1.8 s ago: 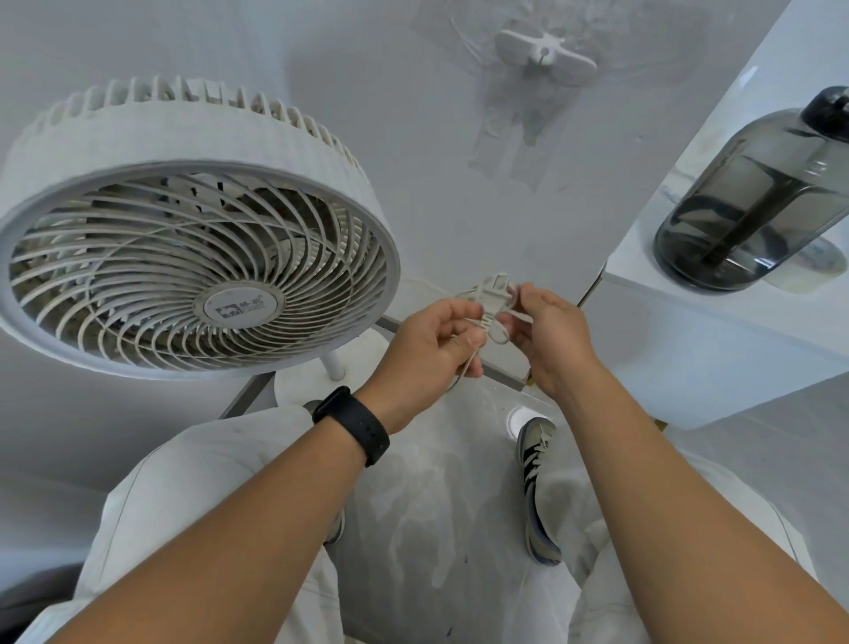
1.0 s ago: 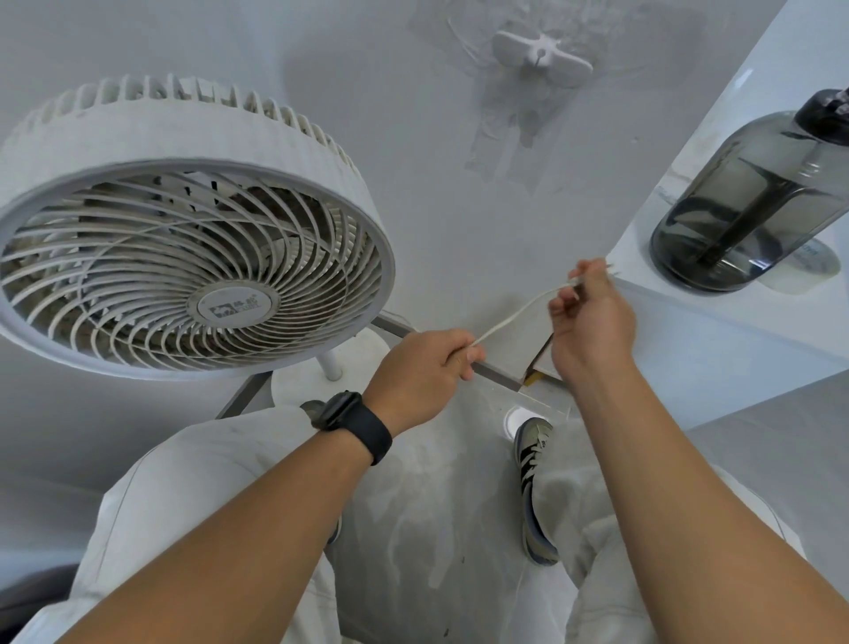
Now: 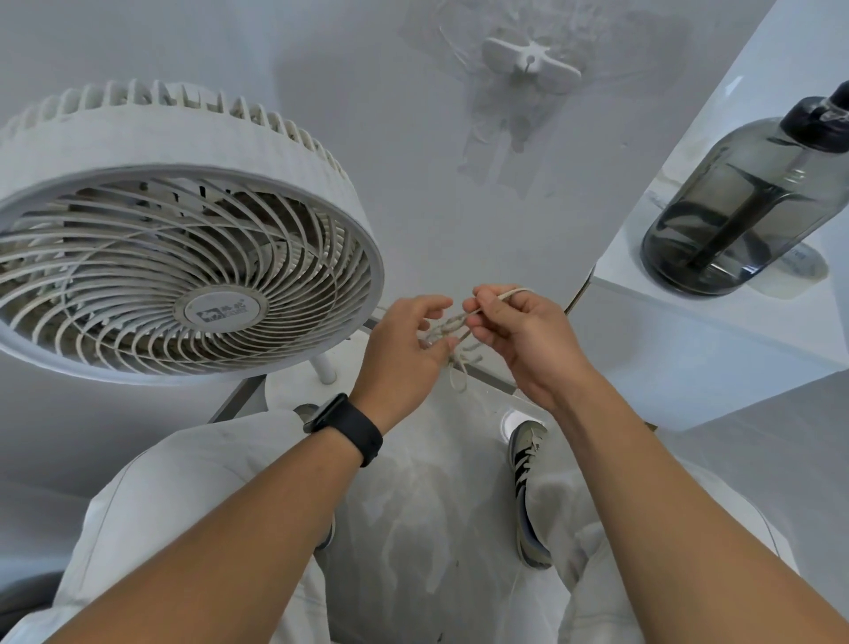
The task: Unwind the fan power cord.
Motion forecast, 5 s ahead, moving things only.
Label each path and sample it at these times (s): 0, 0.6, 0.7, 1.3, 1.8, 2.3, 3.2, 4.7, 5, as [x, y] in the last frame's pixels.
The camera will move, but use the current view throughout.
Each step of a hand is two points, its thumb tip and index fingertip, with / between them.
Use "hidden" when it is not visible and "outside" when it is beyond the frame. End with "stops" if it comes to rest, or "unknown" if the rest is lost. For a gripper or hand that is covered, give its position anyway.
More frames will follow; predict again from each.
white fan power cord: [452, 328] [457, 326] [461, 328] [455, 318] [447, 313] [452, 298] [451, 290] [454, 326] [458, 322]
left hand: [453, 336]/[449, 304] [446, 336]/[439, 320] [447, 336]/[443, 326] [437, 322]/[433, 319] [438, 324]/[435, 324] [440, 324]/[450, 309] [435, 311]/[445, 316] [455, 320]/[465, 331] [411, 297]/[432, 313]
right hand: [481, 295]/[474, 297] [496, 291]/[479, 292] [499, 293]/[482, 292] [491, 303]/[483, 291] [451, 323]/[471, 338] [463, 304]/[450, 326] [467, 301]/[453, 299] [474, 316]/[456, 318] [475, 313]/[459, 316]

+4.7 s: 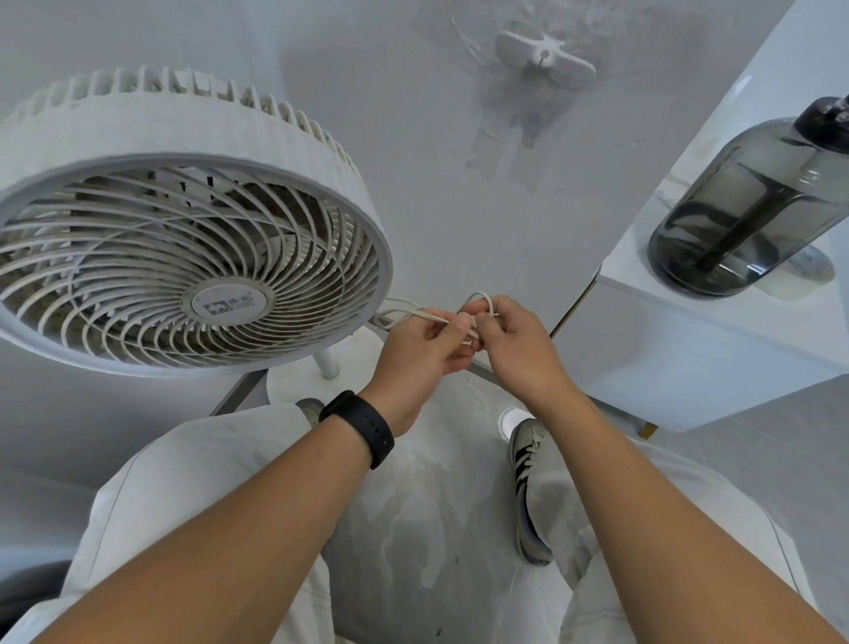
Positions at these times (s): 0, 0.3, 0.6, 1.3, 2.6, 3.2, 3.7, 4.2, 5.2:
white fan power cord: [462, 323] [465, 318] [459, 307] [471, 324] [462, 343] [462, 346] [465, 329] [463, 330] [471, 319]
left hand: [463, 316]/[473, 327] [419, 293]/[439, 309] [470, 324]/[471, 328] [442, 311]/[456, 327] [464, 329]/[458, 320] [453, 327]/[453, 340] [466, 324]/[455, 294] [462, 334]/[451, 301] [470, 320]/[464, 324]
right hand: [482, 312]/[464, 315] [483, 310]/[467, 312] [483, 304]/[465, 304] [508, 332]/[490, 333] [514, 315]/[499, 301] [533, 299]/[542, 329] [498, 307]/[487, 323] [503, 306]/[490, 319] [486, 304]/[474, 331]

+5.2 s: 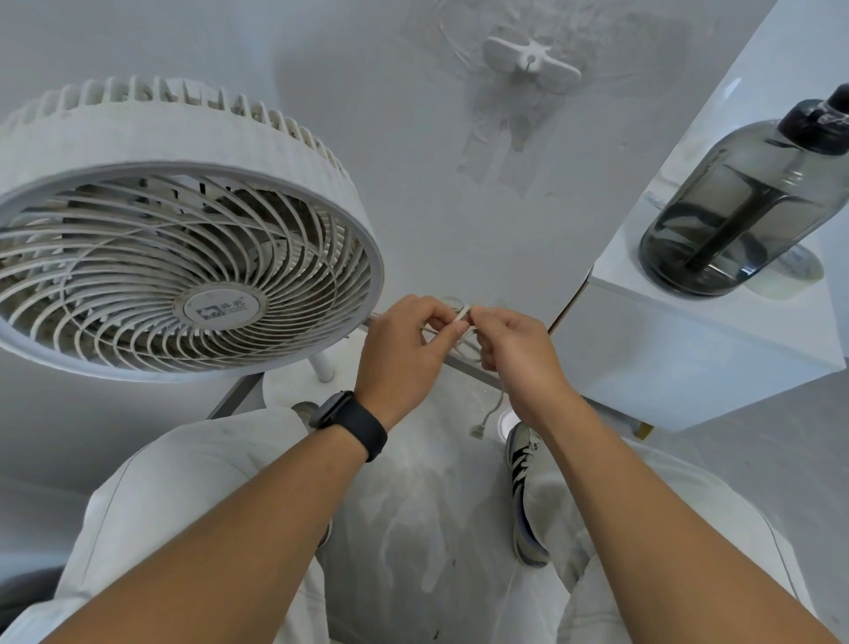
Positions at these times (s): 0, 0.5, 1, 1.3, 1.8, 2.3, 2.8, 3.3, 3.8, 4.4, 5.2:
white fan power cord: [462, 321] [455, 294] [459, 297] [458, 299] [460, 314] [468, 325] [466, 330] [475, 319] [469, 313] [465, 312] [475, 329]
left hand: [460, 322]/[455, 326] [461, 329]/[462, 320] [453, 319]/[455, 311] [456, 317]/[457, 311] [436, 308]/[445, 316] [456, 313]/[452, 344] [468, 344]/[465, 345] [451, 321]/[458, 347] [434, 302]/[446, 329] [464, 320]/[458, 350] [463, 322]/[474, 347]
right hand: [476, 306]/[465, 333] [469, 306]/[450, 321] [462, 314]/[441, 309] [473, 313]/[454, 296] [499, 310]/[476, 320] [494, 306]/[474, 314] [485, 312]/[464, 317] [498, 300]/[476, 310] [499, 296]/[481, 312] [489, 303]/[471, 308] [471, 303]/[452, 312]

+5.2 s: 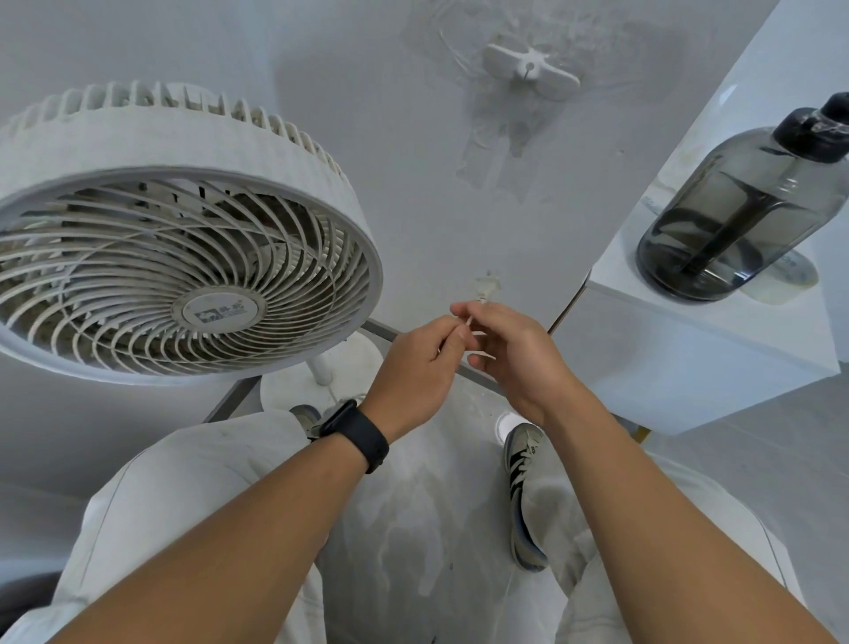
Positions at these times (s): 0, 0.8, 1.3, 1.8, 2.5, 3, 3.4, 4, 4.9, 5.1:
white fan power cord: [474, 333] [462, 352] [469, 346] [473, 346] [455, 317] [461, 340] [467, 343] [467, 352] stops
left hand: [462, 326]/[473, 352] [460, 364]/[463, 374] [470, 357]/[468, 330] [457, 343]/[451, 328] [446, 323]/[426, 300] [454, 324]/[434, 297] [462, 321]/[450, 297] [465, 335]/[448, 328] [466, 335]/[466, 336] [456, 316]/[472, 323]
right hand: [470, 307]/[451, 316] [524, 282]/[509, 284] [496, 300]/[481, 302] [531, 282]/[506, 281] [492, 300]/[471, 298] [478, 320]/[491, 353] [473, 316]/[491, 354] [463, 313]/[451, 330] [467, 314]/[451, 338] [468, 305]/[450, 325]

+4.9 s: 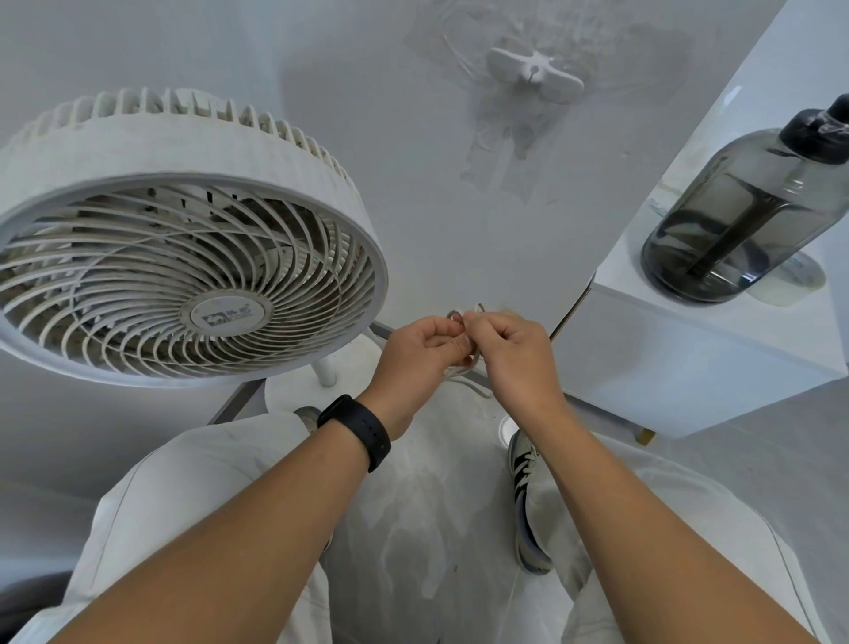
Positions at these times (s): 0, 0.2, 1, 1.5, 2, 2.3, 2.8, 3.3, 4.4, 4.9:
white fan power cord: [471, 356] [470, 354] [469, 351] [483, 393] [457, 465] [446, 467] [451, 481] [463, 473] [447, 463] [468, 449]
left hand: [471, 338]/[471, 338] [461, 318]/[477, 325] [467, 329]/[462, 322] [475, 372]/[472, 372] [479, 483]/[475, 474] [461, 469]/[454, 492] [458, 476]/[461, 474] [394, 422]/[412, 429] [448, 437]/[477, 451] [428, 412]/[466, 432]
right hand: [472, 316]/[456, 341] [473, 307]/[455, 327] [472, 325]/[457, 342] [502, 363]/[476, 385] [489, 460]/[463, 467] [470, 471]/[453, 484] [475, 471]/[452, 485] [495, 457]/[471, 478] [517, 429]/[477, 435] [493, 467]/[468, 480]

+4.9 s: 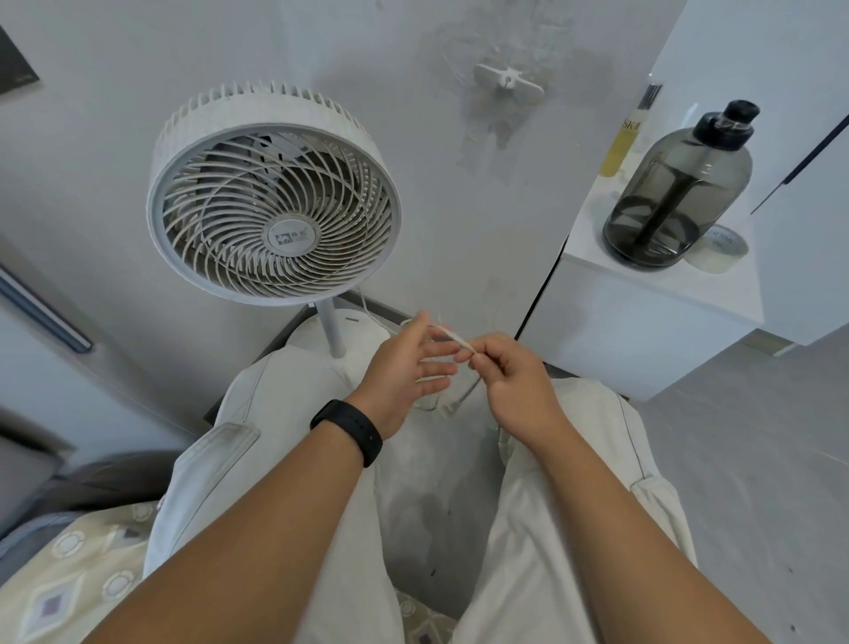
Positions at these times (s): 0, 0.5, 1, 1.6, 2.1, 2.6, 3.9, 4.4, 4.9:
white fan power cord: [456, 341] [475, 372] [455, 359] [465, 334] [462, 335] [459, 348] [451, 341] [449, 349] [469, 342]
left hand: [428, 314]/[455, 334] [482, 389]/[482, 411] [441, 319]/[460, 341] [479, 359]/[469, 370] [454, 337]/[453, 340] [444, 346]/[444, 341] [431, 365]/[443, 337] [411, 331]/[419, 299] [461, 350]/[470, 333]
right hand: [474, 357]/[456, 358] [467, 337]/[452, 355] [473, 372]/[446, 362] [491, 358]/[466, 359] [494, 352]/[473, 332] [475, 341]/[478, 356] [488, 342]/[484, 348] [476, 358]/[466, 343] [491, 342]/[483, 329]

